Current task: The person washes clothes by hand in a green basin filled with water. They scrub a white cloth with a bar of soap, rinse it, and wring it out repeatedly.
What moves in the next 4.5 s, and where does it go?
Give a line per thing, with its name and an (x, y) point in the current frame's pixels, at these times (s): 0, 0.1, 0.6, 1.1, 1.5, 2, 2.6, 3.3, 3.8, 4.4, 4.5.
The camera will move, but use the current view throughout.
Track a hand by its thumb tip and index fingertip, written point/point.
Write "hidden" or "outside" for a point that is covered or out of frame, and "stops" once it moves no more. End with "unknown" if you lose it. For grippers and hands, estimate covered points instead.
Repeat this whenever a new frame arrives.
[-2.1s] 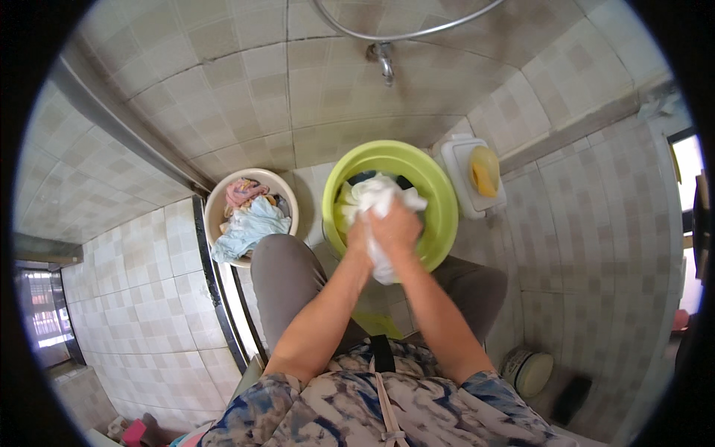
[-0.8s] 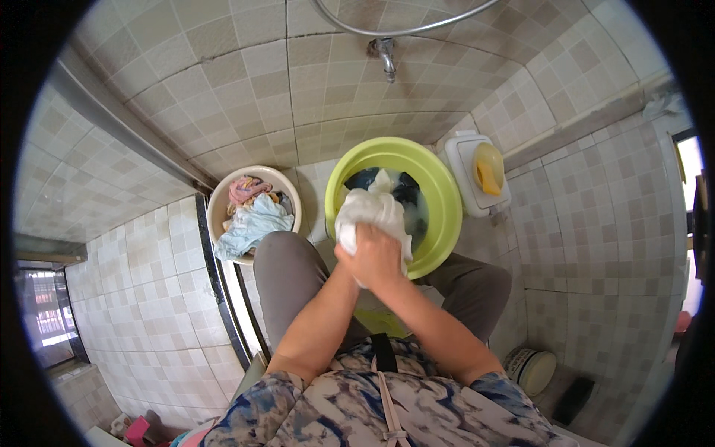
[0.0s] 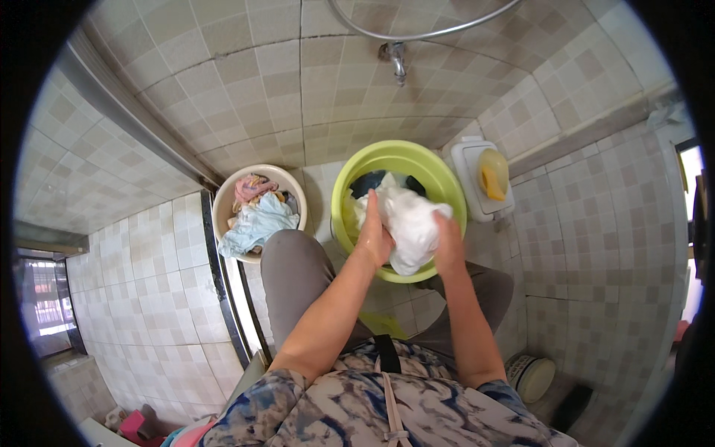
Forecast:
white cloth: (407, 221) (395, 225) (384, 221) (395, 225) (390, 211) (420, 218) (385, 204) (405, 224) (385, 208) (398, 229) (404, 232)
left hand: (373, 191)/(404, 195) (361, 189)/(400, 196) (377, 207)/(393, 203) (383, 209)/(401, 205) (359, 202)/(376, 189) (387, 206)/(388, 220) (379, 206)/(396, 200) (392, 199)/(406, 200) (375, 202)/(391, 201) (389, 212)/(405, 209) (391, 206)/(407, 207)
right hand: (428, 224)/(425, 220) (378, 258)/(380, 252) (390, 206)/(398, 198) (409, 187)/(411, 193) (412, 245)/(401, 241) (462, 213)/(452, 202) (376, 212)/(394, 215) (425, 189)/(430, 192) (369, 223)/(381, 225) (410, 194)/(416, 199) (422, 198)/(422, 200)

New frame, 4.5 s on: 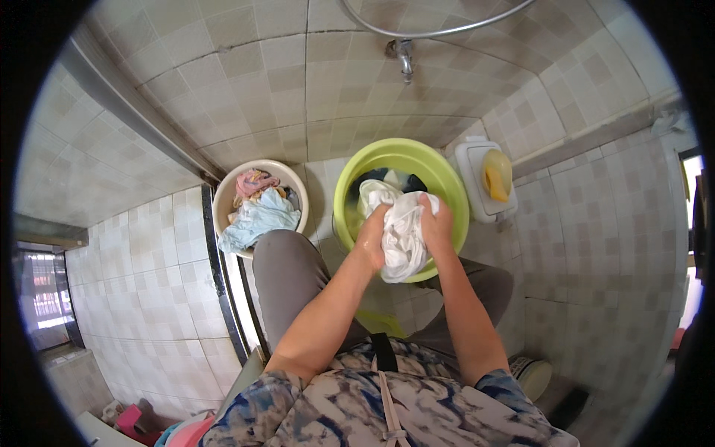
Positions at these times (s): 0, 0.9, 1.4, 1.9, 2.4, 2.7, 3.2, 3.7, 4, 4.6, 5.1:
white cloth: (403, 231) (405, 228) (425, 224) (387, 218) (392, 224) (387, 215) (404, 240) (421, 224) (399, 233) (418, 227) (376, 226)
left hand: (391, 205)/(407, 207) (368, 190)/(391, 193) (375, 201)/(373, 189) (382, 204)/(397, 203) (379, 205)/(394, 206) (390, 205)/(392, 207) (404, 211)/(393, 210) (381, 206)/(385, 209) (381, 195)/(408, 203) (393, 206)/(393, 207) (361, 198)/(391, 197)
right hand: (422, 197)/(422, 200) (440, 216)/(435, 209) (479, 211)/(471, 203) (384, 214)/(399, 214) (403, 194)/(417, 193) (412, 229)/(423, 201) (431, 233)/(421, 227) (469, 213)/(449, 197) (423, 232)/(407, 219) (471, 216)/(460, 204) (358, 266)/(366, 250)

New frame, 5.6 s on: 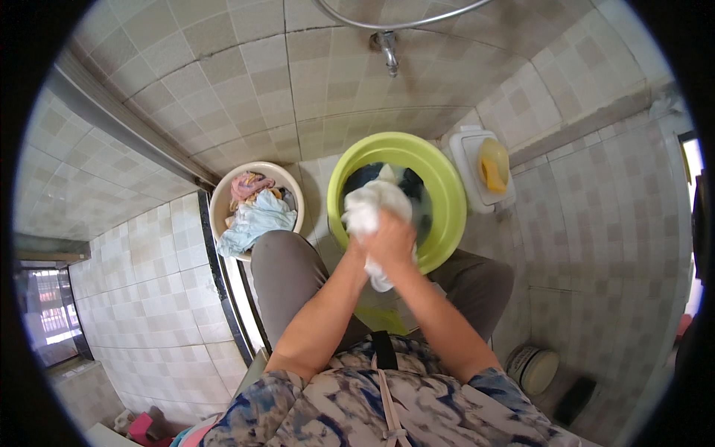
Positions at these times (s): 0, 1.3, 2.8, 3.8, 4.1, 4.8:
white cloth: (373, 210) (422, 210) (395, 220) (420, 214) (429, 216) (431, 224)
left hand: (375, 207)/(389, 202) (369, 190)/(377, 193) (371, 188)/(382, 188) (391, 221)/(391, 219) (391, 178)/(396, 175) (381, 143)/(392, 146)
right hand: (365, 228)/(378, 225) (467, 179)/(466, 177) (430, 221)/(414, 225) (461, 214)/(446, 202) (478, 214)/(465, 202) (490, 222)/(474, 211)

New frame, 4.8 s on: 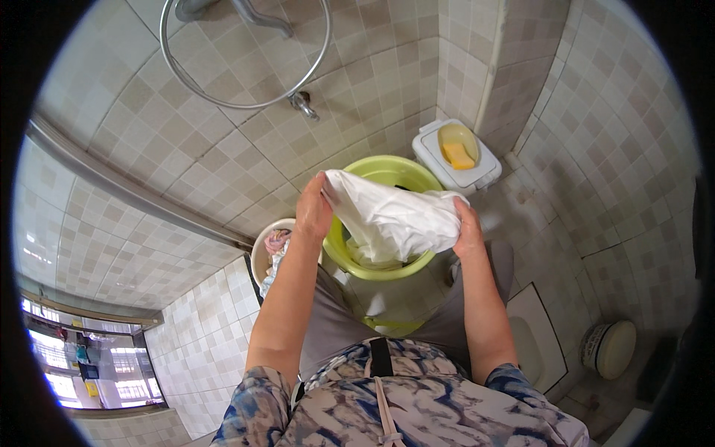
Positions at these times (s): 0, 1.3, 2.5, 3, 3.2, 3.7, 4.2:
white cloth: (393, 220) (393, 227) (370, 225) (388, 232) (391, 231) (413, 219) (388, 219)
left hand: (321, 173)/(332, 171) (350, 203)/(366, 199) (377, 222)/(394, 221) (379, 203)/(391, 210) (368, 202)/(372, 205) (380, 217)/(405, 228) (360, 217)/(368, 210)
right hand: (457, 199)/(443, 196) (429, 225)/(430, 217) (358, 236)/(369, 230) (386, 247)/(391, 230) (402, 227)/(408, 222) (434, 199)/(419, 195) (414, 230)/(412, 225)

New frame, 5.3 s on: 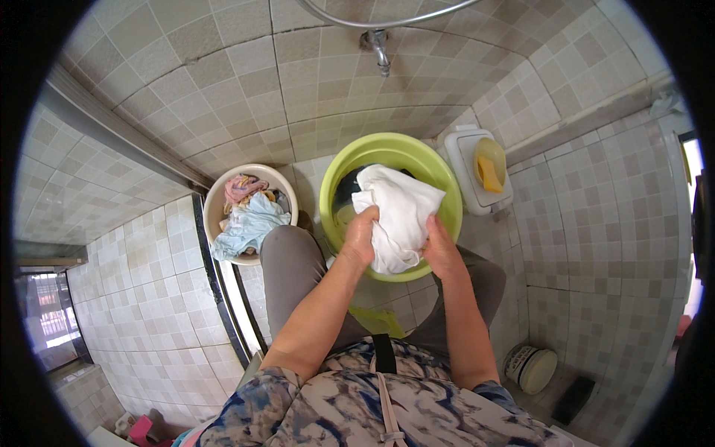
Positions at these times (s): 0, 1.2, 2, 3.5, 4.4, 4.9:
yellow soap bar: (488, 174) (486, 165) (400, 206) (490, 175) stops
left hand: (381, 210)/(393, 203) (378, 200)/(394, 200) (375, 203)/(392, 199) (385, 201)/(406, 197) (389, 212)/(403, 213) (392, 213)/(406, 213)
right hand: (429, 215)/(422, 209) (466, 169)/(471, 167) (409, 216)/(404, 185) (453, 179)/(458, 169) (410, 186)/(413, 184) (412, 188)/(413, 184)

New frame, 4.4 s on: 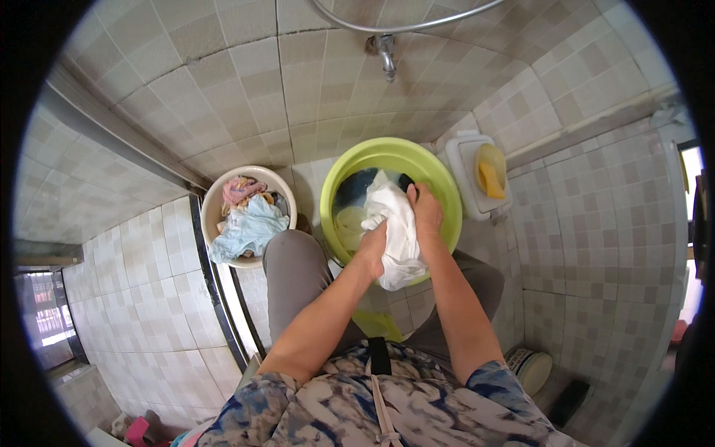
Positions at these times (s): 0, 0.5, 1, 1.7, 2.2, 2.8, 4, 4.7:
white cloth: (395, 230) (396, 233) (391, 233) (370, 217) (378, 224) (383, 232) (389, 232) (376, 219)
left hand: (387, 216)/(400, 218) (390, 218)/(403, 218) (386, 214)/(398, 215) (374, 209)/(386, 207) (374, 205)/(388, 208) (383, 214)/(391, 218) (383, 213)/(377, 216) (369, 210)/(384, 207)
right hand: (408, 191)/(411, 189) (410, 194)/(411, 189) (403, 199)/(404, 210) (365, 226)/(374, 235) (388, 233)/(392, 230) (402, 215)/(403, 219) (408, 222)/(408, 226) (350, 235)/(363, 233)

